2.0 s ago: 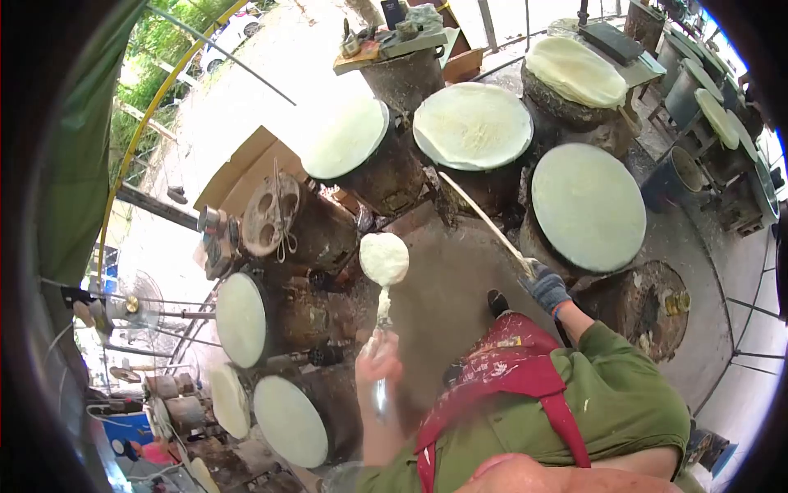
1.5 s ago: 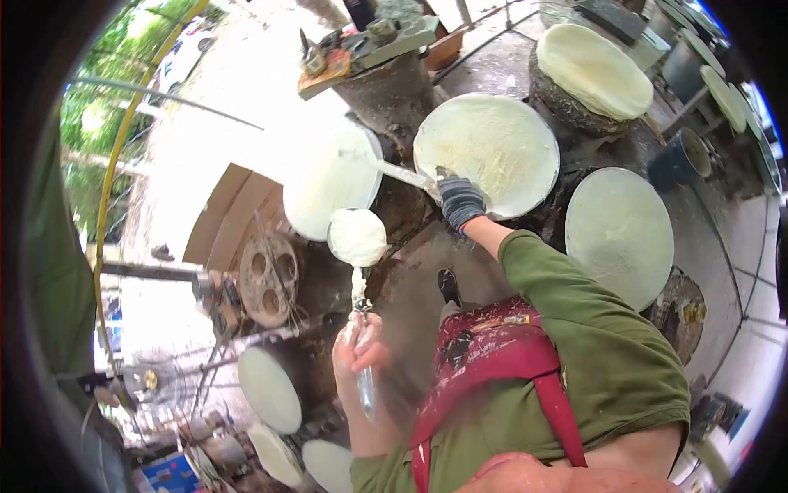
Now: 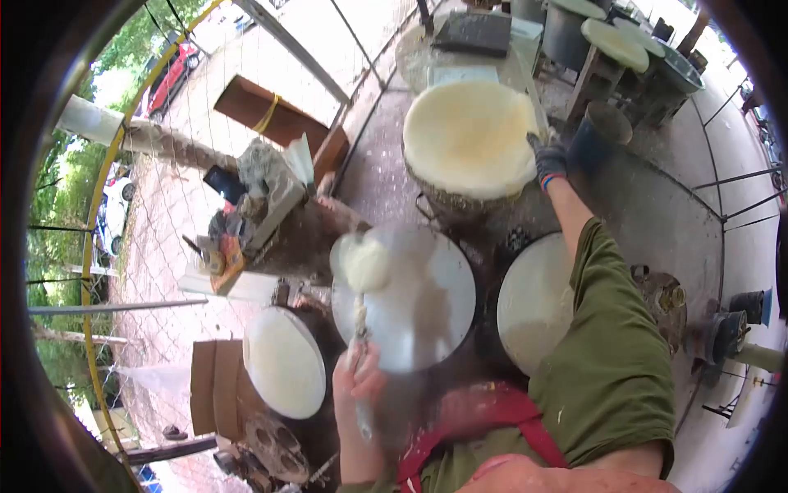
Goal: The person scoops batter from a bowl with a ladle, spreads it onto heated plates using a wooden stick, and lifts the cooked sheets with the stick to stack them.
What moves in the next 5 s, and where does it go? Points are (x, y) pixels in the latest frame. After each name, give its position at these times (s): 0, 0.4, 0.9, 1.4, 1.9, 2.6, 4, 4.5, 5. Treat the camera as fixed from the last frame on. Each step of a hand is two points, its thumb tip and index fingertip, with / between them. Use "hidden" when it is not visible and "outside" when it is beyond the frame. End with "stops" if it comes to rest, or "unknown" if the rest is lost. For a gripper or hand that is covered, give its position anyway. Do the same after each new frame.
metal ladle: (361, 314) (404, 282) (302, 314) (299, 347) (315, 364) (327, 385) (291, 405) (306, 434) (336, 434)
long flat wooden stick: (537, 108) (461, 249) (437, 293) (407, 281) (377, 293) (385, 313) (345, 330) (399, 361) (441, 340)
left hand: (348, 343)/(372, 349) (408, 308)/(403, 306) (314, 343)/(313, 336) (313, 376)/(317, 375) (333, 389)/(335, 389) (345, 407)/(346, 410) (312, 433)/(315, 429) (325, 454)/(328, 454) (361, 456)/(366, 454)
right hand: (535, 140)/(550, 133) (487, 309)/(492, 294) (448, 336)/(455, 325) (430, 322)/(434, 315) (418, 322)/(420, 309) (431, 321)/(426, 310) (365, 367)/(368, 371) (406, 387)/(414, 383) (472, 370)/(477, 364)

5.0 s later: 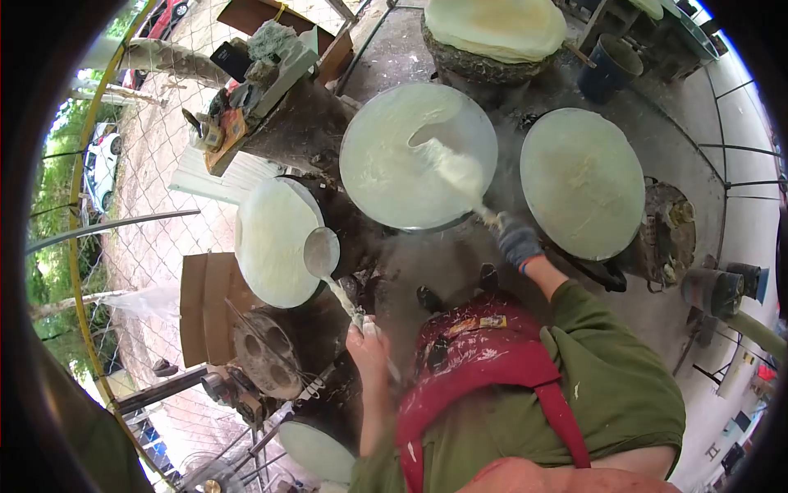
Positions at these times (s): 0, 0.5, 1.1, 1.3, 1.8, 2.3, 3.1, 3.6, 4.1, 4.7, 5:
metal ladle: (339, 291) (358, 268) (364, 264) (371, 258) (395, 140) (385, 197) (314, 253) (236, 372) (261, 409) (276, 426) (274, 427)
long flat wooden stick: (462, 189) (463, 133) (479, 163) (493, 148) (458, 169) (448, 189) (469, 201) (316, 216) (244, 194) (187, 311) (166, 292)
thin round cooked sheet: (278, 242) (278, 242) (278, 242) (278, 242) (278, 242) (278, 242) (278, 242) (278, 242) (279, 246) (236, 305) (209, 318)
left hand: (369, 322)/(374, 319) (383, 298)/(389, 299) (390, 297)/(395, 296) (394, 293)/(402, 292) (399, 150)/(402, 158) (391, 213)/(396, 208) (310, 281)/(319, 283) (243, 385)/(252, 381) (274, 429)/(272, 422) (292, 446)/(290, 436) (287, 445)/(290, 439)
right hand: (496, 224)/(501, 220) (494, 166)/(500, 159) (502, 204)/(496, 206) (511, 186)/(507, 193) (496, 208)/(495, 203) (471, 222)/(469, 210) (485, 246)/(487, 233) (360, 236)/(357, 215) (274, 201)/(273, 182) (221, 289)/(213, 278) (190, 297)/(182, 283)

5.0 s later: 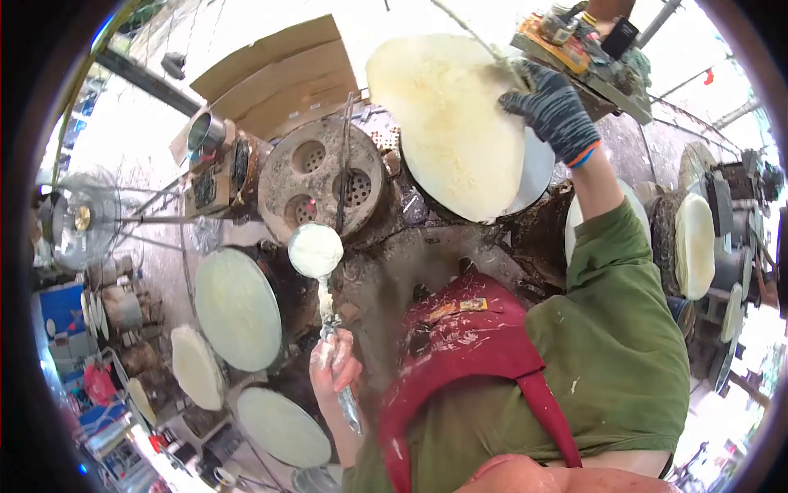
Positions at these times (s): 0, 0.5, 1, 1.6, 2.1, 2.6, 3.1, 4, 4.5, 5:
metal ladle: (326, 302) (393, 272) (514, 321) (442, 459) outside (341, 483) outside outside (395, 486) (545, 183)
long flat wooden stick: (480, 41) (735, 193) (712, 205) (546, 406) (352, 487) (348, 490) outside (366, 487) (462, 383) (572, 182)
thin round cooked sheet: (453, 123) (659, 254) (713, 253) (694, 246) stops
left hand: (322, 341)/(341, 340) (365, 301)/(390, 302) (489, 359)/(515, 358) (445, 482)/(457, 474) outside (356, 492)/(357, 491) outside outside outside (542, 190)/(550, 210)
right hand: (505, 97)/(511, 75) (720, 264)/(720, 255) (716, 251)/(718, 245) (673, 257)/(678, 246) outside/(387, 487) outside outside outside/(411, 486) (506, 422)/(504, 407) (574, 260)/(574, 250)

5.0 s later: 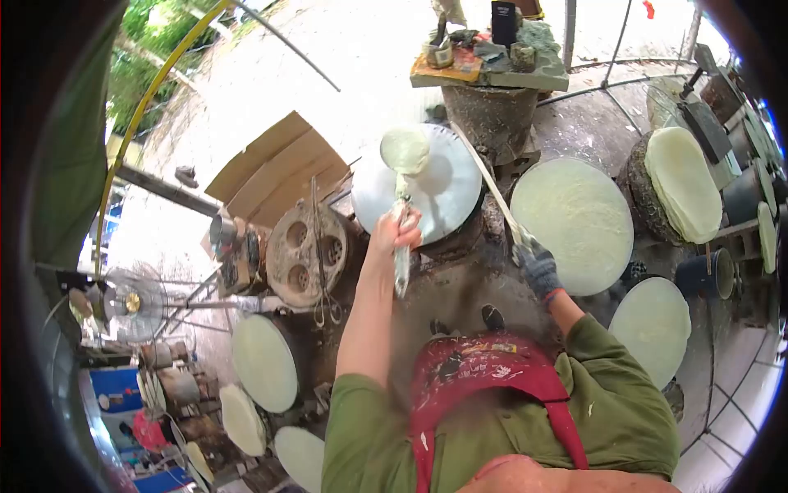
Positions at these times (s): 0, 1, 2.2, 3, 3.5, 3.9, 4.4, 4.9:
metal ladle: (401, 197) (327, 194) (329, 248) (349, 221) (307, 235) (288, 268) (318, 265) (343, 253)
long flat wooden stick: (489, 182) (417, 160) (404, 172) (410, 185) (381, 213) (412, 206) (434, 217) (448, 215)
left hand: (401, 204)/(418, 216) (333, 220)/(337, 221) (340, 266)/(343, 269) (348, 251)/(343, 252) (313, 268)/(315, 267) (294, 293)/(300, 293) (331, 288)/(337, 289) (356, 280)/(362, 281)
right hand: (521, 253)/(520, 244) (441, 207)/(445, 199) (449, 169)/(451, 173) (458, 179)/(460, 180) (373, 240)/(370, 246) (404, 244)/(401, 254) (438, 257)/(446, 253) (472, 238)/(481, 235)

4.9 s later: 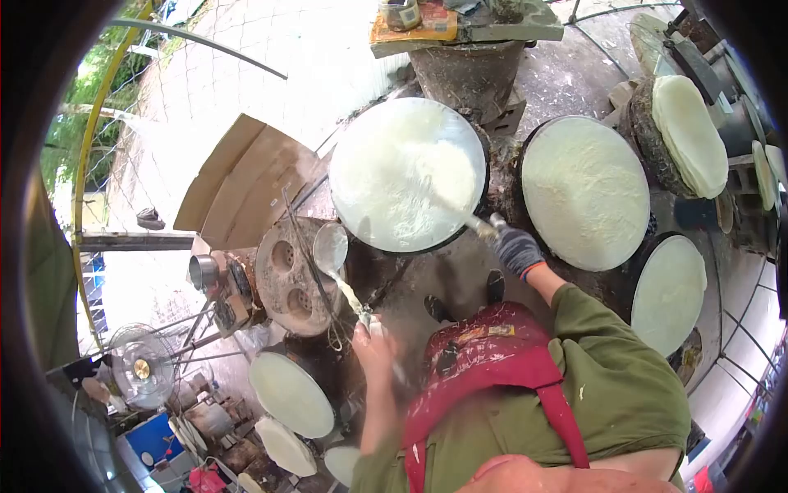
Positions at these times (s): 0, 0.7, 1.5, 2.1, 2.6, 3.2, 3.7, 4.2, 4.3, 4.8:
metal ladle: (348, 293) (366, 279) (381, 215) (330, 229) (416, 320) (599, 382) (647, 371) (671, 367) (676, 366) (685, 310)
long flat wooden stick: (453, 207) (474, 170) (469, 213) (402, 238) (499, 306) (650, 337) (707, 246) (723, 272) (740, 270) (718, 208)
thin round cooked sheet: (669, 293) (669, 293) (669, 293) (669, 293) (669, 293) (669, 293) (657, 292) (681, 315) (692, 318) (773, 195)
left hand: (374, 321)/(381, 319) (386, 304)/(394, 304) (386, 226)/(391, 230) (326, 257)/(330, 243) (398, 341)/(418, 347) (563, 402)/(576, 417) (629, 398)/(640, 397) (654, 397)/(665, 395) (661, 392)/(670, 391) (672, 339)/(673, 346)
right hand: (488, 230)/(494, 222) (501, 218)/(494, 218) (478, 246)/(477, 244) (437, 267)/(438, 264) (541, 330)/(541, 312) (634, 388)/(643, 377) (709, 287)/(716, 275) (730, 320)/(736, 309) (739, 322)/(745, 310) unknown

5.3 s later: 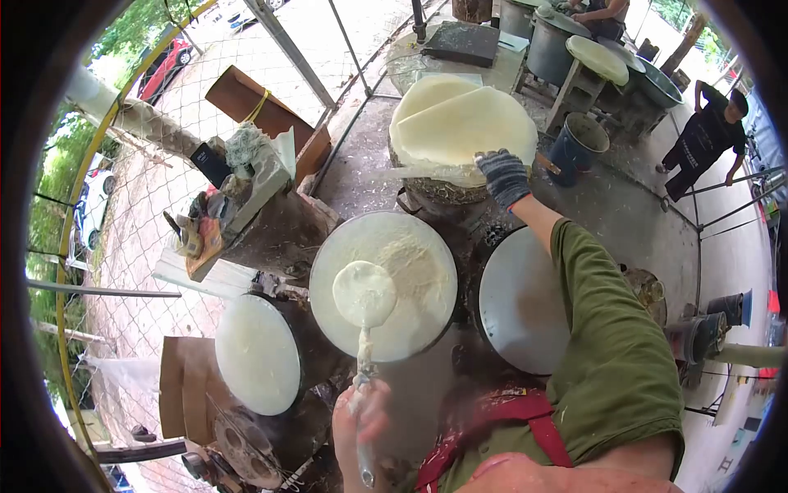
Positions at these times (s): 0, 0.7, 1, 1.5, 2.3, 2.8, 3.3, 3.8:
metal ladle: (364, 348) (356, 322) (361, 323) (389, 329) (575, 292) (519, 282) (480, 329) (474, 355)
long flat wooden stick: (431, 173) (423, 60) (407, 166) (436, 155) (608, 290) (583, 296) (579, 295) (552, 290)
thin round cooked sheet: (463, 129) (437, 75) (459, 123) (459, 126) (469, 133) stops
left hand: (356, 388)/(378, 388) (353, 359)/(371, 359) (358, 362)/(374, 365) (391, 369)/(411, 373) (564, 324)/(559, 309) (519, 323)/(514, 319) (484, 364)/(481, 363) (485, 387)/(482, 385)
right hand: (490, 167)/(484, 160) (483, 81)/(477, 69) (473, 165)/(468, 160) (471, 167)/(469, 150) (616, 347)/(621, 335) (584, 344)/(588, 338) (583, 335)/(581, 334) (584, 330)/(584, 321)

